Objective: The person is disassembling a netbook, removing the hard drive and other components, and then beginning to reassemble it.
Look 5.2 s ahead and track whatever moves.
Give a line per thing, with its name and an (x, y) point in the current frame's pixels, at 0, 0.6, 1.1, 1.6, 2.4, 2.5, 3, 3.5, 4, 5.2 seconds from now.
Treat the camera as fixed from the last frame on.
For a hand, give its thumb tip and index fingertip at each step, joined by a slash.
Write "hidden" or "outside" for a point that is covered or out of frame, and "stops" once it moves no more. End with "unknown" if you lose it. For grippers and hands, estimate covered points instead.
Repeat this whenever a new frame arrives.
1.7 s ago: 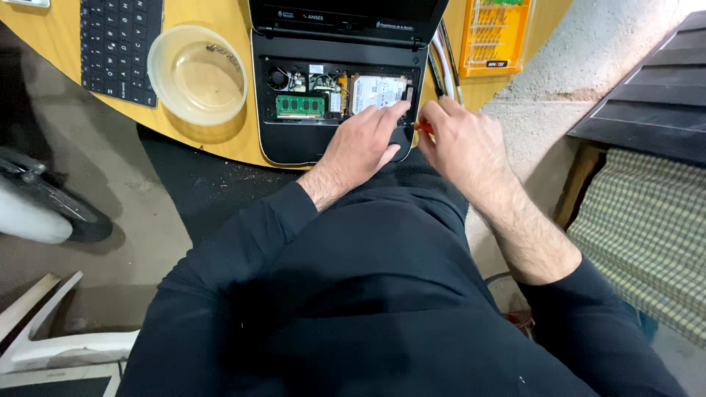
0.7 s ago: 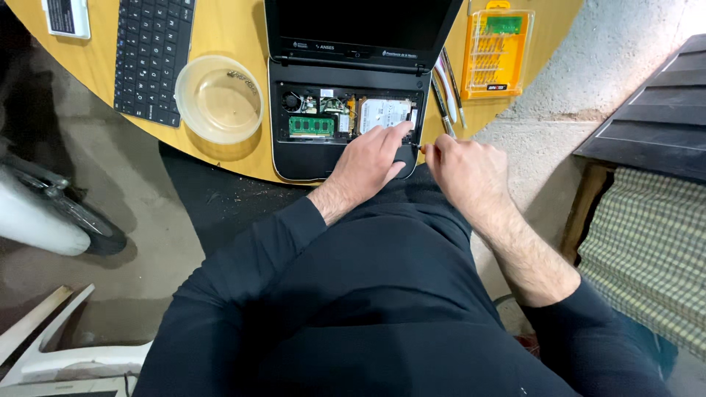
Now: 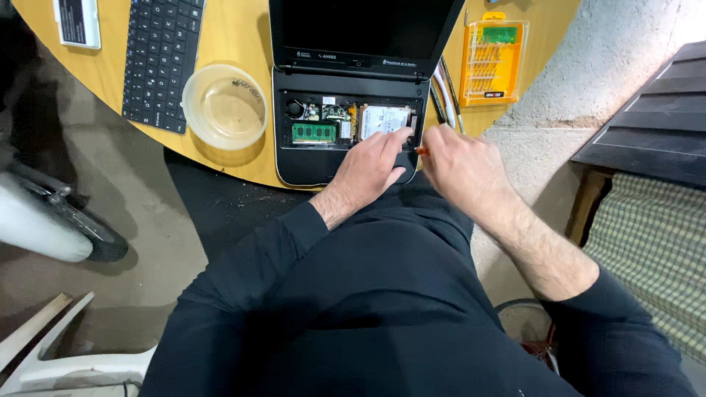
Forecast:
left hand: (401, 168)/(410, 132) (420, 159)/(418, 117) (426, 165)/(426, 121) (421, 161)/(424, 120) (424, 155)/(425, 117) (422, 158)/(427, 120) (423, 155)/(426, 118) (420, 163)/(426, 124) (418, 154)/(420, 120) (417, 160)/(416, 109)
right hand: (423, 152)/(432, 148) (412, 157)/(431, 151) (423, 162)/(422, 154) (423, 162)/(432, 163) (421, 153)/(434, 156) (415, 153)/(428, 150) (420, 153)/(435, 154) (421, 161)/(428, 153) (425, 155)/(427, 157) (428, 157)/(435, 158)

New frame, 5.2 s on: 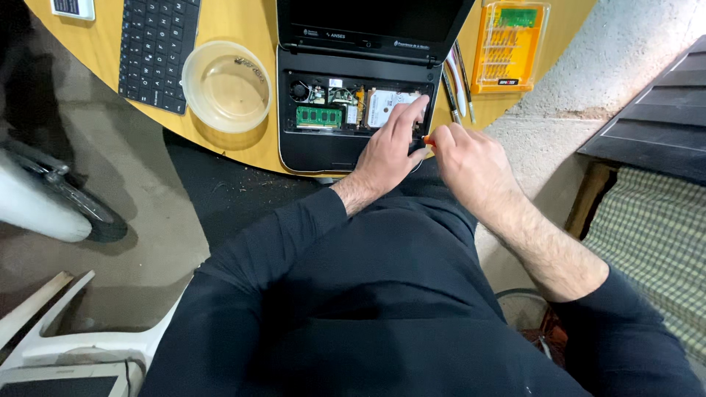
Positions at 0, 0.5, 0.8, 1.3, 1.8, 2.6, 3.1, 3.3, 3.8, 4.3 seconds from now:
orange-red screwdriver: (429, 141) (426, 141) (427, 141) (426, 138) (431, 141) (428, 140) (435, 144) (450, 169) (419, 205) (405, 213)
left hand: (424, 149)/(426, 95) (424, 150)/(426, 96) (422, 151)/(426, 96) (423, 151)/(428, 97) (424, 153)/(430, 102) (423, 150)/(431, 101) (424, 159)/(432, 105) (420, 162)/(421, 158) (405, 194)/(409, 190) (375, 201)/(375, 193)
right hand: (437, 146)/(444, 147) (432, 147)/(439, 147) (429, 144)/(436, 143) (430, 143)/(437, 141) (435, 148)/(443, 140) (433, 143)/(440, 143) (438, 150)/(448, 146) (441, 172)/(447, 165) (427, 208)/(419, 205) (400, 222)/(400, 206)

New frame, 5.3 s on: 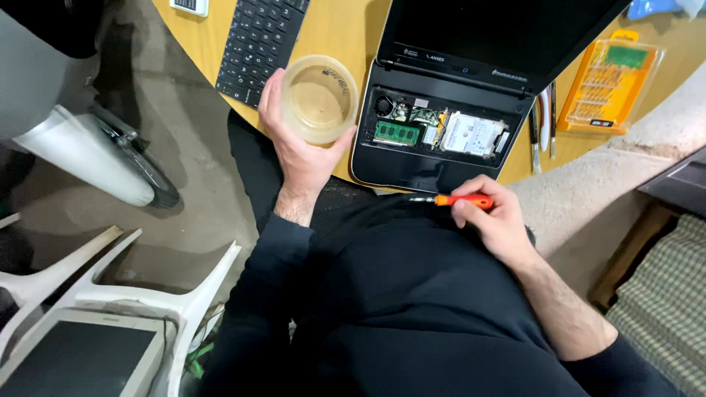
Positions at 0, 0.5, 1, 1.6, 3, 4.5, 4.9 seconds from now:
orange-red screwdriver: (459, 201) (468, 187) (464, 185) (477, 188) (488, 193) (473, 152) (349, 93)
round translucent plastic container: (319, 100) (319, 92) (315, 85) (315, 85) (315, 85) (315, 85) (308, 85)
left hand: (354, 118)/(276, 84) (356, 111)/(275, 74) (380, 160)/(365, 152) (358, 155)/(348, 136) (368, 161)/(358, 139) (362, 151)/(338, 147) (360, 109)/(252, 68)
right hand: (456, 202)/(456, 198) (465, 184)/(465, 184) (463, 187)/(463, 183) (474, 191)/(470, 177) (485, 195)/(489, 183) (454, 144)/(465, 138) (338, 98)/(341, 86)

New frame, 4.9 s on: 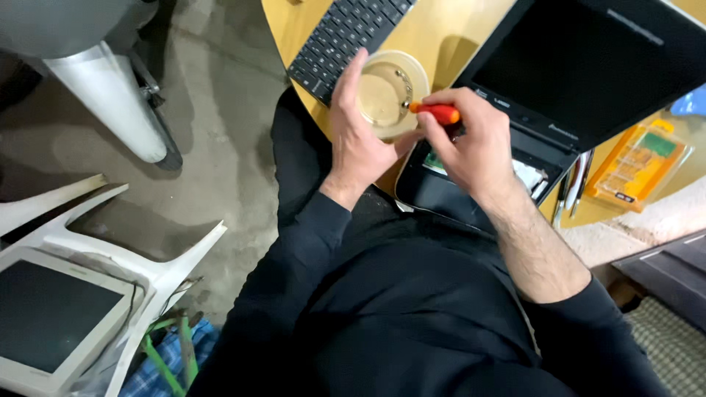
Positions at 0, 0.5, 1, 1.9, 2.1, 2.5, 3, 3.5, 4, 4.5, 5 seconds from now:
orange-red screwdriver: (434, 112) (438, 112) (439, 111) (450, 106) (455, 106) (537, 158) (533, 180) (530, 174) stops
left hand: (433, 129)/(356, 64) (419, 119)/(352, 68) (421, 130)/(369, 80) (416, 127)/(368, 73) (421, 126)/(371, 73) (430, 185)/(420, 178) (456, 195)/(446, 196) (476, 186)/(491, 159) (478, 185)/(482, 170) stops
right hand: (421, 113)/(428, 103) (431, 108)/(432, 108) (432, 109)/(436, 104) (447, 101)/(445, 99) (459, 97)/(452, 98) (564, 159)/(549, 154) (534, 177)/(540, 171) (534, 171)/(534, 165) (527, 164)/(529, 158) stops

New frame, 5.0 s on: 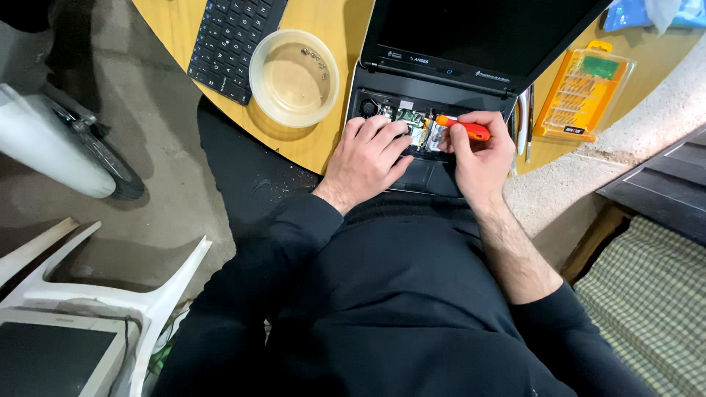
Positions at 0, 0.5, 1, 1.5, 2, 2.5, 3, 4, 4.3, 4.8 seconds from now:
orange-red screwdriver: (461, 127) (453, 132) (461, 131) (452, 131) (447, 131) (440, 128) (418, 126) (422, 121) stops
left hand: (413, 154)/(411, 138) (419, 161)/(409, 139) (420, 157)/(406, 137) (419, 155)/(406, 138) (416, 154)/(404, 138) (416, 152)/(404, 137) (415, 152)/(399, 141) (415, 152)/(399, 143) (416, 154)/(402, 134) (424, 123)/(417, 93)
right hand: (459, 123)/(463, 118) (445, 129)/(450, 123) (454, 128)/(459, 122) (442, 129)/(443, 122) (436, 129)/(438, 123) (435, 126)/(437, 122) (427, 126)/(434, 124) (426, 128)/(437, 125) (422, 120)/(433, 118) (420, 120)/(433, 116)

